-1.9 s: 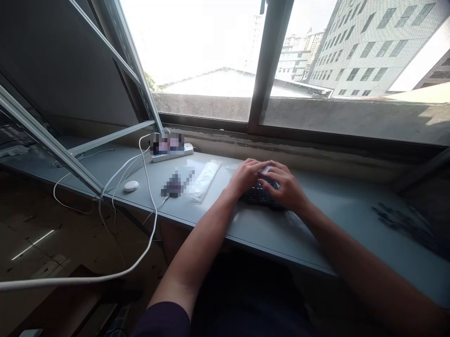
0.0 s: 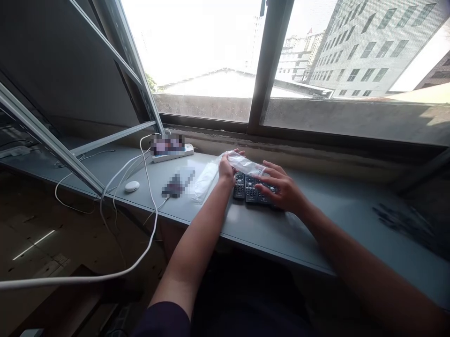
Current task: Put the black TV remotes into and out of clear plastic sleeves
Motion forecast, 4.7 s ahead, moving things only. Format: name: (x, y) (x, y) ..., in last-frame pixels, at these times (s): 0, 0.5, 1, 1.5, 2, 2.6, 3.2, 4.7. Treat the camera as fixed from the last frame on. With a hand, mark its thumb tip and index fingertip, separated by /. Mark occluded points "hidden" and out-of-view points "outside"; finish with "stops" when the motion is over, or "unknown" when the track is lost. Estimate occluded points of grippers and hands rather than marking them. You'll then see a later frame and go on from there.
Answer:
black TV remote: hidden (273, 193) (273, 193) (273, 193) (273, 193) (273, 193) (272, 191) (283, 175)
clear plastic sleeve: (246, 165) (243, 166) (242, 161) (240, 161) (234, 160) stops
left hand: (227, 152)/(237, 148) (215, 154)/(221, 148) (241, 151)/(245, 149) (242, 152)/(244, 150) (235, 152)/(238, 149) (234, 153)/(235, 151) stops
right hand: (257, 187)/(251, 178) (260, 184)/(254, 182) (257, 187)/(253, 178) (259, 185)/(254, 177) (269, 174)/(262, 170) (270, 182)/(270, 179) (267, 184)/(271, 177) (282, 163)/(271, 163)

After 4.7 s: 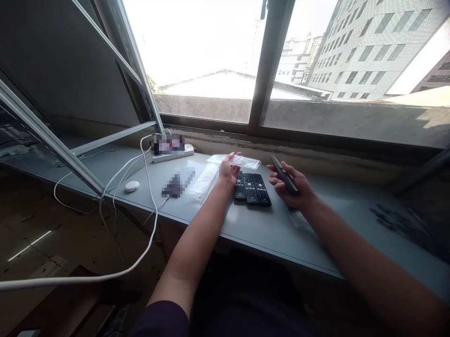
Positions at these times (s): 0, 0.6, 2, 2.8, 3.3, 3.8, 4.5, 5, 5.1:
black TV remote: (283, 175) (280, 176) (277, 173) (276, 171) (277, 174) (275, 168) (280, 170) stops
right hand: (282, 163)/(271, 164) (279, 165)/(269, 166) (277, 167)/(268, 165) (269, 174)/(272, 167) (266, 175)/(268, 169) (269, 169)/(270, 169) (282, 161)/(272, 165) (279, 166)/(273, 166) (278, 166)/(272, 165)

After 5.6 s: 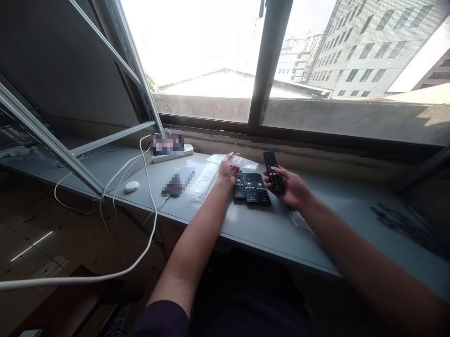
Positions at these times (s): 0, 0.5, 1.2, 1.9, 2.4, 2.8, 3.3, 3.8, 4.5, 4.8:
black TV remote: (274, 173) (275, 170) (274, 164) (265, 175) (263, 177) (260, 180) (261, 177) (255, 168) (250, 171) (249, 172)
clear plastic sleeve: (233, 161) (233, 160) (234, 159) (219, 157) (223, 156) (228, 156) (238, 153) (226, 153) stops
left hand: (234, 153)/(234, 153) (233, 154)/(233, 153) (235, 154)/(233, 150) (221, 152)/(218, 147) (227, 150)/(226, 147) (236, 150)/(234, 147) (256, 156)/(255, 156) (241, 149)/(241, 150) (246, 153)/(245, 154) (246, 154)/(246, 154)
right hand: (272, 170)/(273, 167) (267, 173)/(268, 167) (270, 167)/(267, 166) (267, 168)/(263, 174) (263, 170)/(262, 177) (259, 174)/(258, 180) (261, 172)/(259, 172) (263, 172)/(261, 177) (258, 176)/(258, 183) (257, 180)/(260, 186)

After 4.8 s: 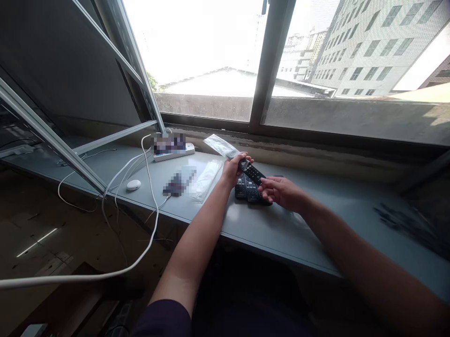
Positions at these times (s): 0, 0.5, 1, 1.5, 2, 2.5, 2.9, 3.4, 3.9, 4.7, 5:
black TV remote: (250, 171) (244, 163) (238, 158) (237, 152) (244, 155) (235, 144) (290, 169) (291, 161) (259, 170) (254, 162) (247, 156)
clear plastic sleeve: (226, 151) (229, 149) (227, 149) (231, 145) (240, 151) (234, 144) (290, 169) (289, 163) (261, 178) (257, 164) (252, 160)
left hand: (247, 153)/(247, 153) (251, 155)/(250, 154) (251, 156)/(249, 156) (255, 157)/(254, 158) (265, 159)/(265, 162) (257, 157)/(260, 152) (264, 174)/(273, 165) (276, 186)/(274, 158) (259, 155)/(252, 149) (248, 152)/(244, 153) (242, 150)/(237, 151)
right hand: (258, 180)/(261, 185) (261, 179)/(256, 175) (270, 169)/(257, 171) (274, 164)/(260, 165) (283, 158)/(263, 156) (284, 160)/(272, 163) (265, 172)/(270, 156) (277, 162)/(277, 168) (256, 178)/(259, 185) (265, 171)/(269, 182) (265, 172)/(271, 175)

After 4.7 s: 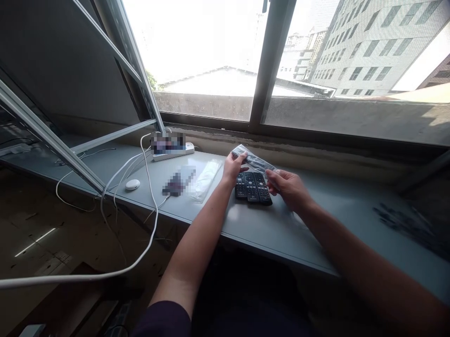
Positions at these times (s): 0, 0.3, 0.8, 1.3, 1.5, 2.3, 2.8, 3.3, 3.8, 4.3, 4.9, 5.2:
black TV remote: (255, 162) (247, 156) (237, 155) (266, 174) (267, 174) (283, 191) (277, 193) (275, 193) stops
clear plastic sleeve: (257, 164) (252, 160) (245, 161) (271, 183) (272, 184) (286, 199) (280, 201) (278, 201) stops
left hand: (248, 151)/(244, 152) (242, 150)/(237, 151) (230, 150)/(229, 150) (265, 162)/(259, 157) (265, 160)/(260, 158) (251, 162)/(248, 161) (253, 175)/(252, 174) (254, 175)/(254, 174) (256, 174)/(256, 174) (238, 161)/(226, 162) (235, 166)/(219, 164) (233, 168)/(220, 165)
right hand: (265, 171)/(269, 181) (266, 172)/(271, 175) (277, 164)/(280, 167) (267, 167)/(266, 166) (265, 173)/(265, 163) (270, 184)/(267, 181) (270, 183)/(273, 181) (269, 181)/(272, 180) (267, 179)/(267, 180) stops

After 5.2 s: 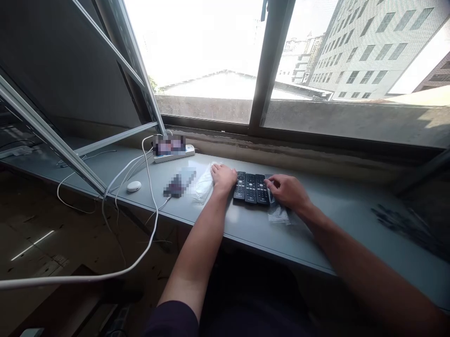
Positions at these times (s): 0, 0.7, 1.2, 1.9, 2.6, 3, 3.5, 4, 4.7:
clear plastic sleeve: (205, 183) (205, 183) (205, 184) (205, 184) (251, 160) (269, 174) (251, 166) (261, 169) (254, 164)
left hand: (233, 170)/(220, 167) (233, 170)/(219, 165) (232, 171)/(218, 166) (232, 171)/(216, 165) (249, 164)/(252, 145) (268, 170)/(269, 171) (224, 153)/(230, 147) (249, 153)/(255, 158) (253, 158)/(253, 159)
right hand: (267, 180)/(267, 184) (266, 180)/(266, 184) (266, 180)/(266, 184) (266, 180)/(266, 184) (265, 180)/(264, 180) (262, 179)/(263, 175) (268, 177)/(268, 177) (273, 172)/(268, 172) (265, 178)/(259, 169)

